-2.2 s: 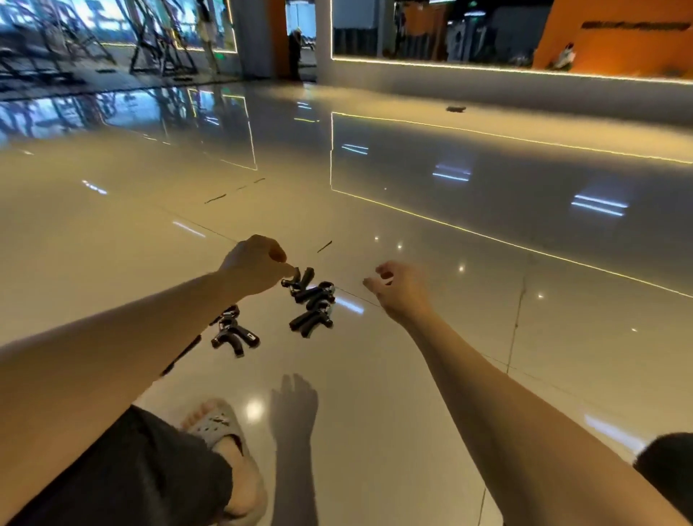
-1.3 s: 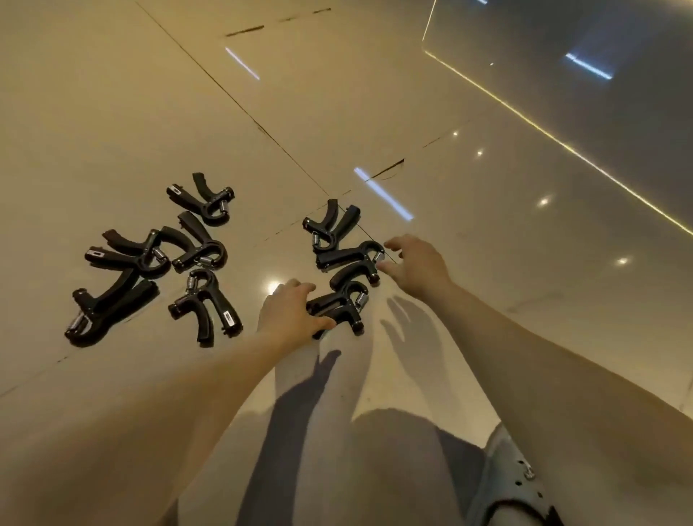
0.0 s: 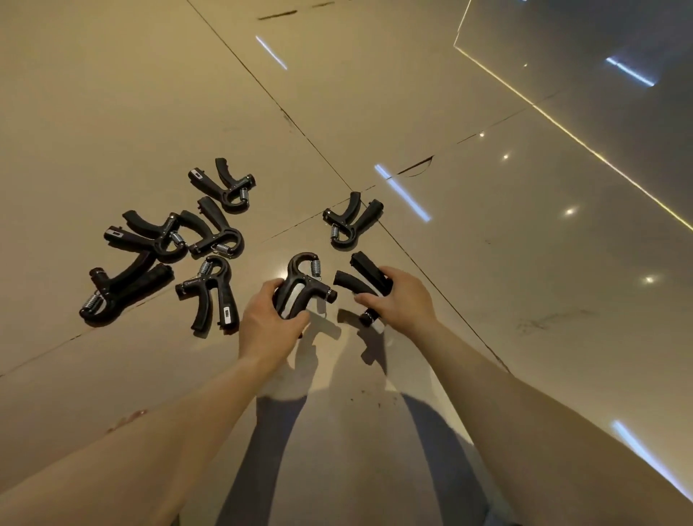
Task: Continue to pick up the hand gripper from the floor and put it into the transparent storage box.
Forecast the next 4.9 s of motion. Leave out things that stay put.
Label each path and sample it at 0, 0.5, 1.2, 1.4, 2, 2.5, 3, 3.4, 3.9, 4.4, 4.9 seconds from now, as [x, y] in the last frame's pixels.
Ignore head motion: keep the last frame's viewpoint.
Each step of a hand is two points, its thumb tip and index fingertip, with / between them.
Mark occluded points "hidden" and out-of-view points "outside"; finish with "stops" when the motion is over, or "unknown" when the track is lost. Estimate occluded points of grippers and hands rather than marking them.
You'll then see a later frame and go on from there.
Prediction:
black hand gripper: [301, 287] [387, 308] hidden hidden hidden hidden hidden hidden outside outside outside
black hand gripper: [367, 286] [513, 336] hidden hidden hidden hidden hidden hidden hidden hidden hidden
left hand: [309, 311]/[290, 281] [390, 367]/[370, 305] unknown
right hand: [354, 294]/[369, 274] [490, 353]/[516, 309] unknown

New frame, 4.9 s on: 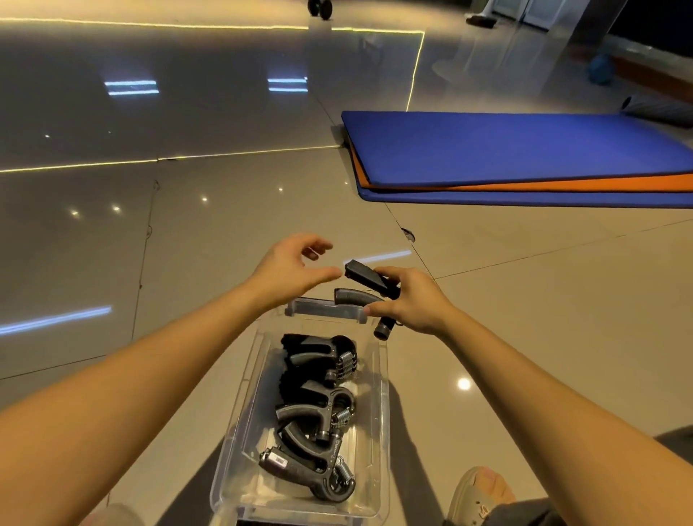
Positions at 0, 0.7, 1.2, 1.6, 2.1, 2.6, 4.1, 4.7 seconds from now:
black hand gripper: [374, 295] [329, 346] [327, 399] [326, 402] [325, 402] [321, 401] hidden hidden
left hand: [341, 269]/[333, 242] [317, 369]/[318, 320] [319, 412]/[321, 365] [318, 414]/[320, 365] [308, 411]/[313, 364] [304, 405]/[304, 356] unknown
right hand: [360, 308]/[367, 273] [390, 311]/[399, 301] [373, 363]/[380, 318] [375, 364]/[380, 318] [374, 363]/[380, 318] [352, 363]/[368, 317] unknown

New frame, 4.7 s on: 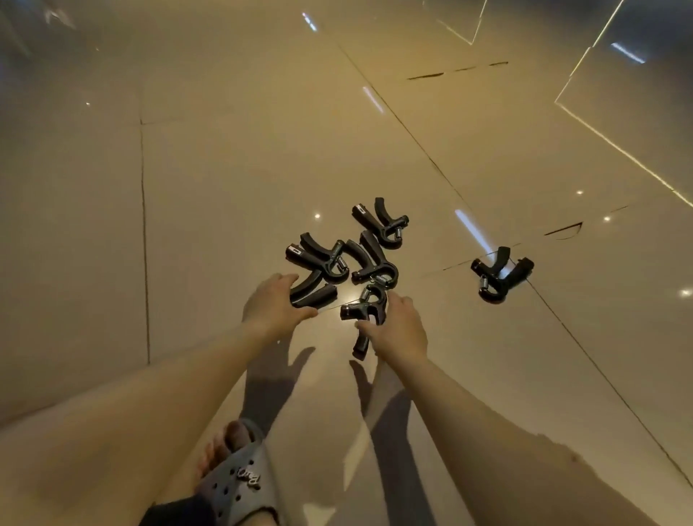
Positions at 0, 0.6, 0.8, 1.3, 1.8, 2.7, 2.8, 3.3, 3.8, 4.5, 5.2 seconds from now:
black hand gripper: [306, 295] [314, 302] [320, 302] [443, 316] hidden hidden hidden hidden hidden hidden hidden
black hand gripper with counter: [366, 317] [367, 319] [384, 329] [590, 418] hidden hidden hidden hidden hidden hidden hidden
left hand: [319, 308]/[297, 273] [332, 306]/[316, 281] [341, 307]/[323, 282] [498, 365]/[464, 282] unknown
right hand: [356, 318]/[385, 293] [361, 324]/[386, 299] [377, 334]/[401, 310] [567, 424]/[619, 382] unknown

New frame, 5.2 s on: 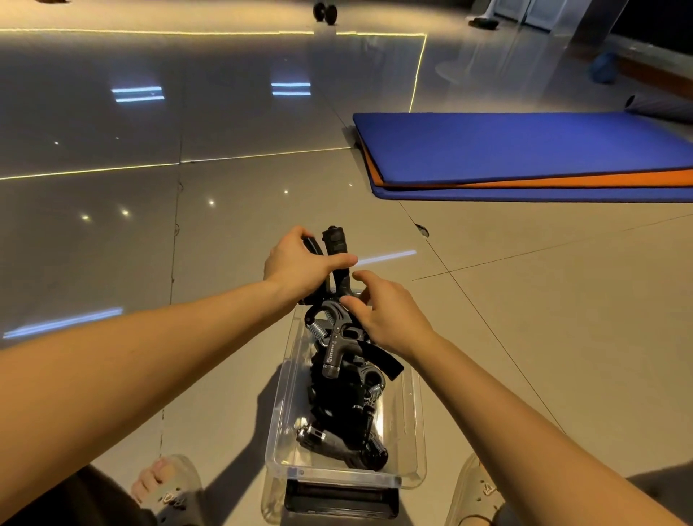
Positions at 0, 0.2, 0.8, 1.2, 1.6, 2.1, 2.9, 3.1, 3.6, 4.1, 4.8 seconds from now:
black hand gripper: [328, 273] [330, 277] [351, 290] [343, 300] [343, 302] [353, 293] [357, 296] [363, 301] [358, 390] [359, 437] [348, 440]
black hand gripper with counter: [352, 339] [351, 339] [369, 341] [370, 348] [378, 345] [391, 336] [391, 348] [397, 352] [429, 351] [424, 359] [420, 351]
left hand: [356, 256]/[318, 239] [355, 257]/[316, 244] [314, 307]/[352, 249] [330, 305]/[346, 267] [334, 288]/[338, 277] [328, 284]/[332, 275] [345, 319]/[345, 290] [355, 321]/[349, 297] [351, 406]/[345, 376] [349, 449]/[360, 403] [349, 431]/[359, 385]
right hand: [343, 293]/[353, 267] [342, 289]/[350, 258] [363, 293]/[353, 265] [361, 300]/[356, 276] [370, 299]/[365, 292] [377, 292]/[389, 273] [374, 305]/[382, 281] [379, 308]/[387, 279] [424, 309]/[428, 320] [425, 319]/[430, 345] [422, 313]/[427, 334]

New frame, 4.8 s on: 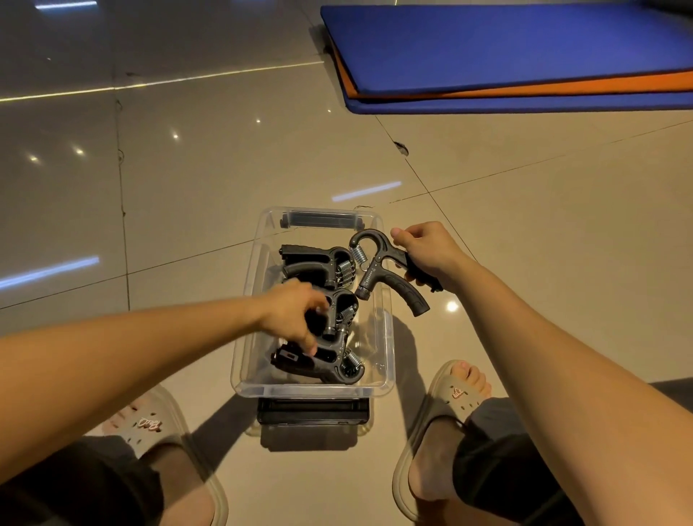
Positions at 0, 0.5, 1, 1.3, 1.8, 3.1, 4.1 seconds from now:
black hand gripper with counter: [391, 269] [361, 208] [333, 221] [340, 232] [326, 353] [279, 388] hidden
left hand: [319, 352]/[330, 308] [345, 194]/[345, 209] [348, 199]/[331, 186] [343, 258]/[341, 220] [319, 366]/[331, 324] [158, 314]/[160, 288] unknown
right hand: [393, 229]/[400, 253] [385, 173]/[374, 191] [366, 195]/[366, 206] [372, 224]/[367, 231] [372, 278]/[387, 246] [224, 246]/[243, 220] unknown

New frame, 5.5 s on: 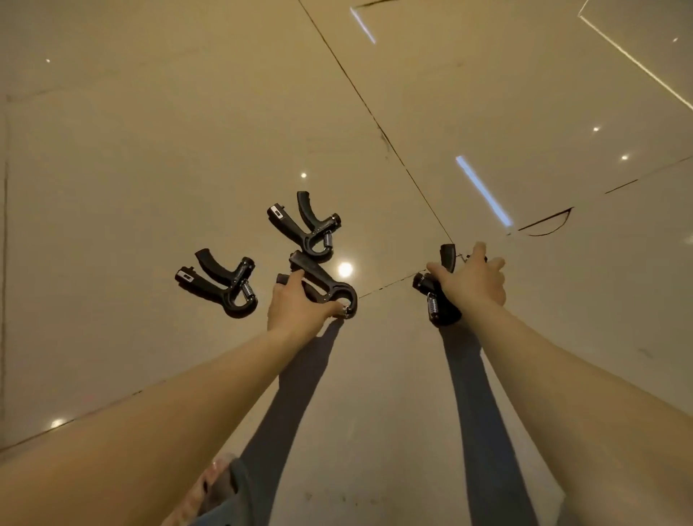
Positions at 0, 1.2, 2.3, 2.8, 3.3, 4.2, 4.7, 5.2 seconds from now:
black hand gripper: [322, 287] [406, 323] hidden hidden hidden hidden hidden hidden
black hand gripper: [442, 289] [532, 377] hidden hidden hidden hidden hidden hidden
left hand: [343, 303]/[308, 273] [433, 340]/[416, 298] unknown
right hand: [428, 264]/[477, 249] [510, 336]/[556, 297] unknown

